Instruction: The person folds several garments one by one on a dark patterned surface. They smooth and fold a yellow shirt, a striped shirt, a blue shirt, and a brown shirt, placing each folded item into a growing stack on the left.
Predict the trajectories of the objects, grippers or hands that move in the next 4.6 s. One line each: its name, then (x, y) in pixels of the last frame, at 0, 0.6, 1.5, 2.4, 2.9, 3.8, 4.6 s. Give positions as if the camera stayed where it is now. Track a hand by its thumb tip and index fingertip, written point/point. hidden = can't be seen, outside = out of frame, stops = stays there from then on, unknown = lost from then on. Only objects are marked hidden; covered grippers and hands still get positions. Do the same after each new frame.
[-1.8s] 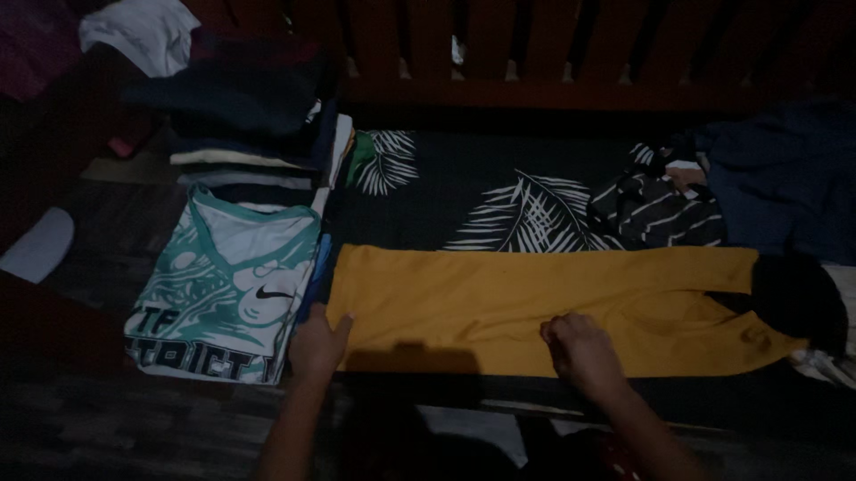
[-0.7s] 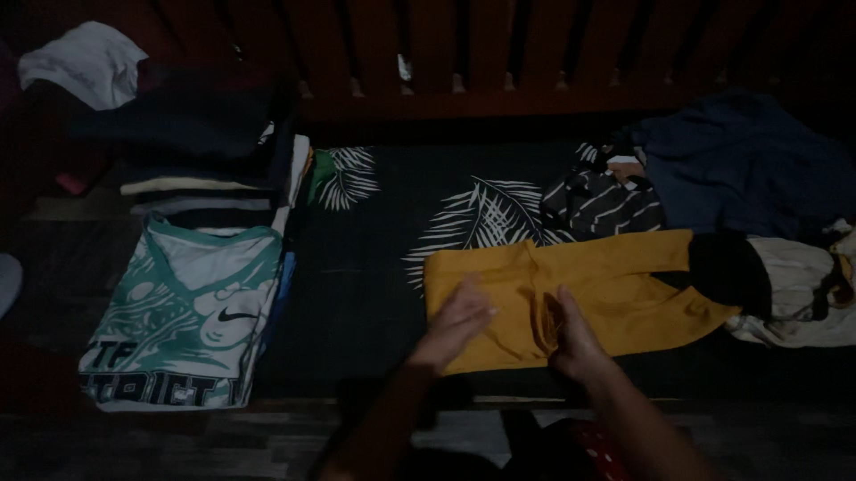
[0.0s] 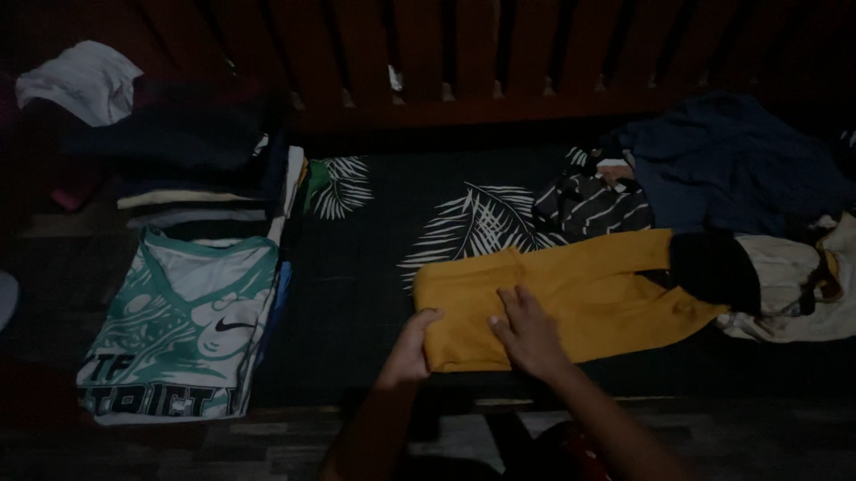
mustard yellow tank top: (555, 299) (486, 315) (506, 315) (480, 209) (480, 284) (477, 288) (474, 301)
left hand: (442, 308)/(452, 312) (482, 310)/(475, 289) (481, 313)/(473, 283) (438, 273)/(457, 264) (483, 337)/(494, 310) (490, 316)/(466, 288) (400, 320)/(418, 318)
right hand: (492, 319)/(505, 290) (500, 278)/(472, 293) (528, 302)/(535, 236) (548, 258)/(540, 250) (527, 328)/(518, 292) (496, 315)/(501, 282) (505, 298)/(493, 303)

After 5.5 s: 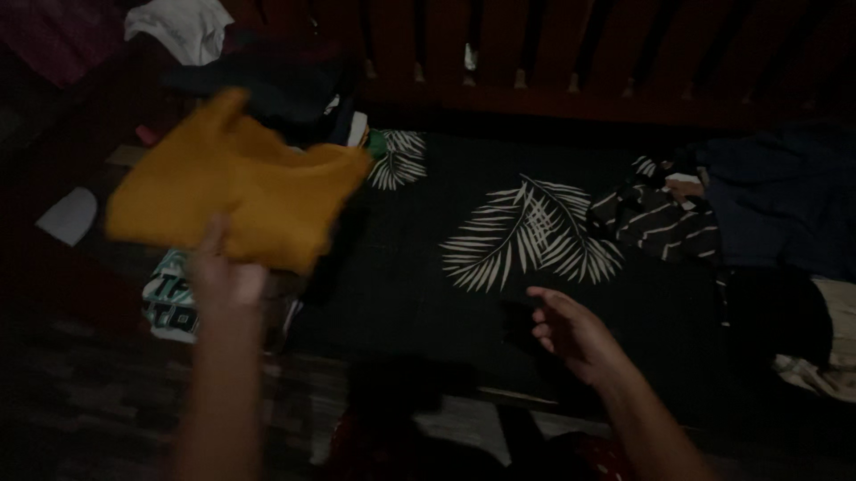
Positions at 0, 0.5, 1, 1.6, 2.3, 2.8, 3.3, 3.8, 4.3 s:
mustard yellow tank top: (234, 194) (222, 268) (235, 267) stops
cream and yellow striped tank top: (836, 341) (836, 341) (836, 341) (836, 341) (722, 310) (537, 292) (528, 296) (595, 322) (591, 299)
left hand: (219, 221)/(225, 201) (218, 279)/(160, 297) (522, 317)/(501, 264) (629, 345)/(629, 285) (593, 286)/(581, 268) (482, 268)/(451, 239) (484, 284)/(471, 286) (560, 289)/(566, 284) (501, 230)/(502, 223)
right hand: (548, 294)/(529, 293) (538, 304)/(524, 302) (538, 335)/(555, 286) (780, 358)/(848, 335) (514, 353)/(506, 309) (588, 297)/(631, 265) (578, 314)/(592, 283) (552, 304)/(533, 271) (680, 331)/(671, 308)

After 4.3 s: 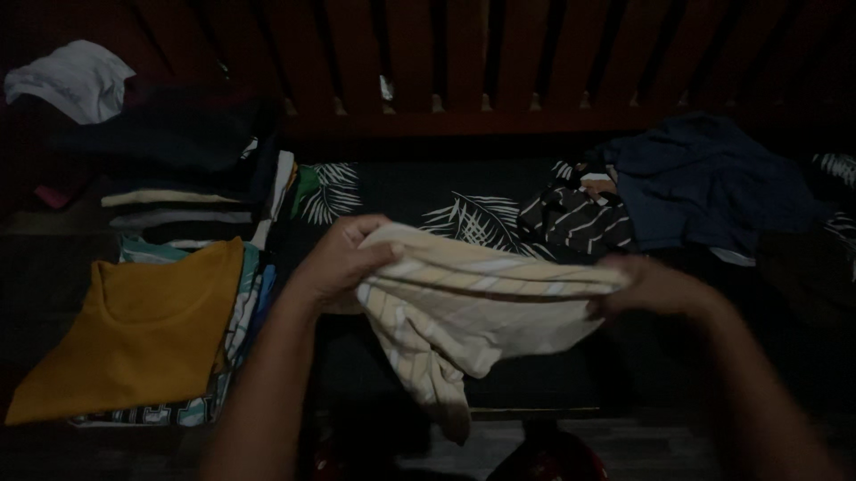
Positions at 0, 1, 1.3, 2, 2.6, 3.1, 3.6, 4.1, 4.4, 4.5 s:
cream and yellow striped tank top: (465, 305) (488, 304) (497, 252) (512, 251) (454, 307) (442, 355) (491, 124) (477, 246) (470, 268) (470, 268)
left hand: (409, 247)/(413, 239) (271, 205)/(281, 153) (329, 255)/(385, 254) (455, 332)/(453, 319) (375, 323)/(380, 296) (327, 285)/(341, 285) (245, 59)/(246, 26) (303, 275)/(312, 275) (321, 351)/(334, 338) (318, 348)/(332, 333)
right hand: (597, 311)/(589, 290) (746, 157)/(775, 144) (645, 242)/(657, 210) (577, 322)/(597, 290) (493, 334)/(489, 288) (527, 351)/(523, 302) (737, 75)/(752, 58) (619, 282)/(623, 264) (643, 323)/(652, 324) (643, 304)/(657, 292)

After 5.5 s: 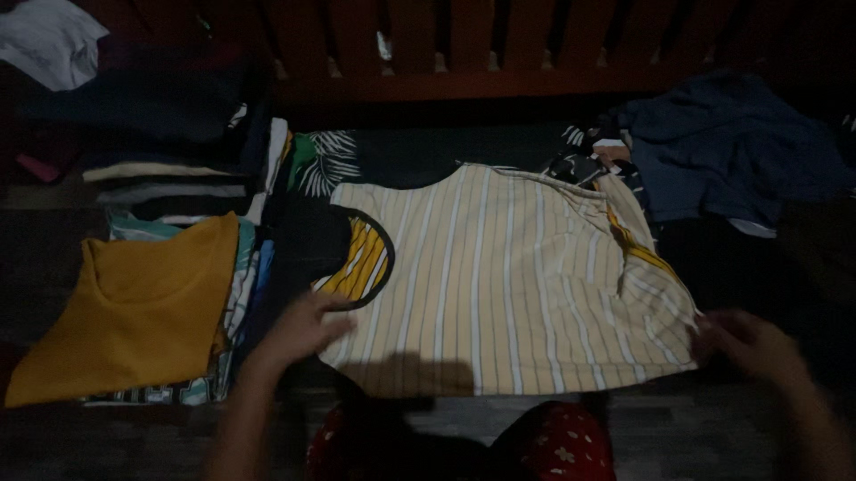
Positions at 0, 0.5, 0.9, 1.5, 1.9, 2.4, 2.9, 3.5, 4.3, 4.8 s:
cream and yellow striped tank top: (498, 283) (509, 288) (493, 298) (496, 296) (492, 299) (507, 311) (522, 251) (493, 198) (484, 255) (484, 267)
left hand: (352, 322)/(345, 309) (324, 291)/(319, 288) (327, 300)/(311, 308) (366, 274)/(303, 265) (378, 271)/(366, 278) (350, 267)/(348, 279) (282, 118)/(283, 117) (264, 219)/(267, 215) (268, 352)/(261, 352) (291, 354)/(260, 324)
right hand: (705, 326)/(719, 322) (728, 323)/(738, 326) (687, 297)/(704, 287) (714, 257)/(702, 257) (623, 281)/(633, 274) (635, 282)/(653, 295) (821, 90)/(801, 86) (704, 229)/(701, 230) (694, 311)/(685, 314) (703, 313)/(715, 283)

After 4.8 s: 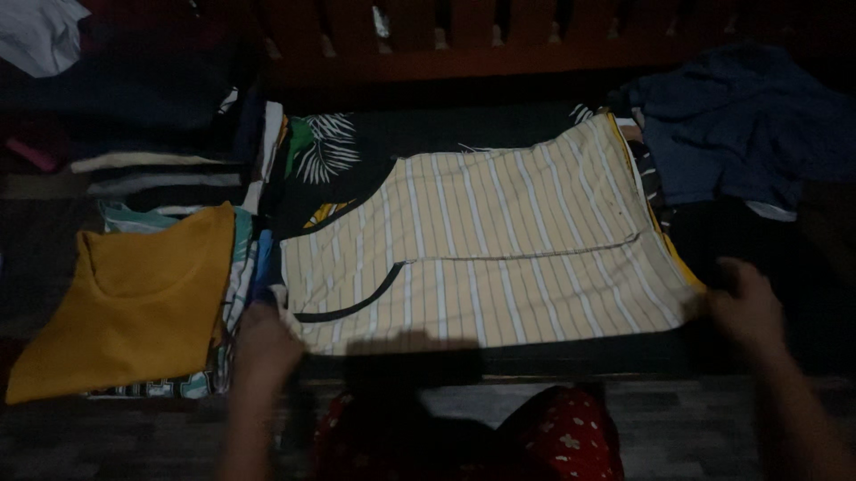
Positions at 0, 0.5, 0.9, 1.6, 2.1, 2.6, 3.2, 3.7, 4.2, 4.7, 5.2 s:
cream and yellow striped tank top: (488, 249) (495, 244) (494, 237) (493, 237) (495, 246) (495, 246) (490, 249) (487, 245) (483, 273) (480, 279) (493, 269)
left hand: (295, 339)/(262, 311) (430, 258)/(434, 244) (459, 285)/(447, 246) (386, 323)/(399, 316) (485, 280)/(469, 241) (438, 200)/(413, 176) (412, 158)/(395, 134) (411, 135)/(414, 137) (417, 275)/(419, 267) (416, 276)/(421, 269) (417, 261)/(424, 253)
right hand: (713, 292)/(726, 262) (592, 244)/(593, 229) (606, 240)/(613, 213) (687, 309)/(688, 305) (514, 267)/(518, 234) (530, 182)/(550, 160) (538, 170)/(549, 151) (536, 167)/(545, 145) (560, 174)/(564, 165) (594, 162)/(599, 159) (712, 228)/(718, 213)

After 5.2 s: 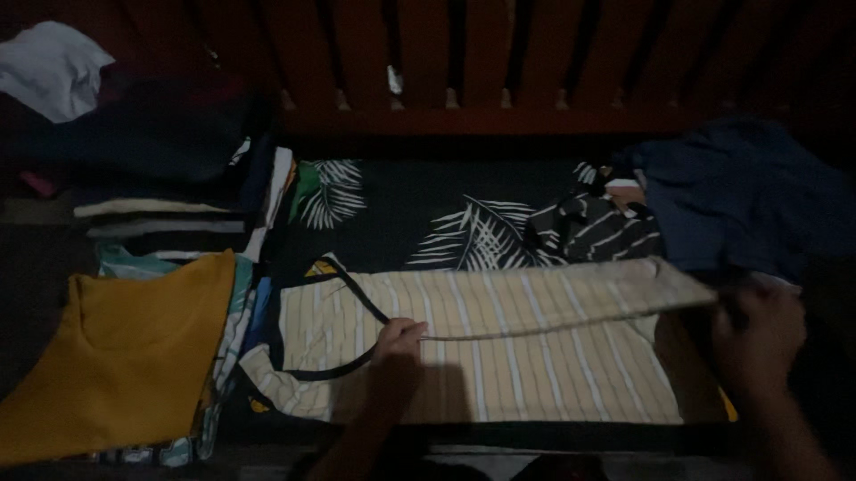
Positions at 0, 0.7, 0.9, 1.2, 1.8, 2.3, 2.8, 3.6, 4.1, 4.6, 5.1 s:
cream and yellow striped tank top: (495, 342) (481, 351) (484, 353) (481, 342) (495, 344) (565, 355) (554, 362) (556, 366) (558, 357) (560, 356) (549, 363)
left hand: (415, 338)/(423, 329) (398, 376)/(406, 356) (384, 322)/(397, 307) (398, 328)/(396, 311) (401, 333)/(399, 337) (354, 298)/(368, 263) (313, 317)/(307, 293) (308, 408)/(306, 357) (478, 348)/(477, 346) (373, 314)/(335, 290) (396, 328)/(381, 317)
right hand: (726, 315)/(731, 299) (707, 351)/(686, 333) (709, 314)/(686, 312) (711, 309)/(693, 336) (670, 332)/(691, 343) (776, 356)/(801, 371) (765, 360)/(778, 374) (530, 420)/(525, 390) (514, 356)/(513, 351) (672, 309)/(698, 292) (728, 338)/(754, 358)

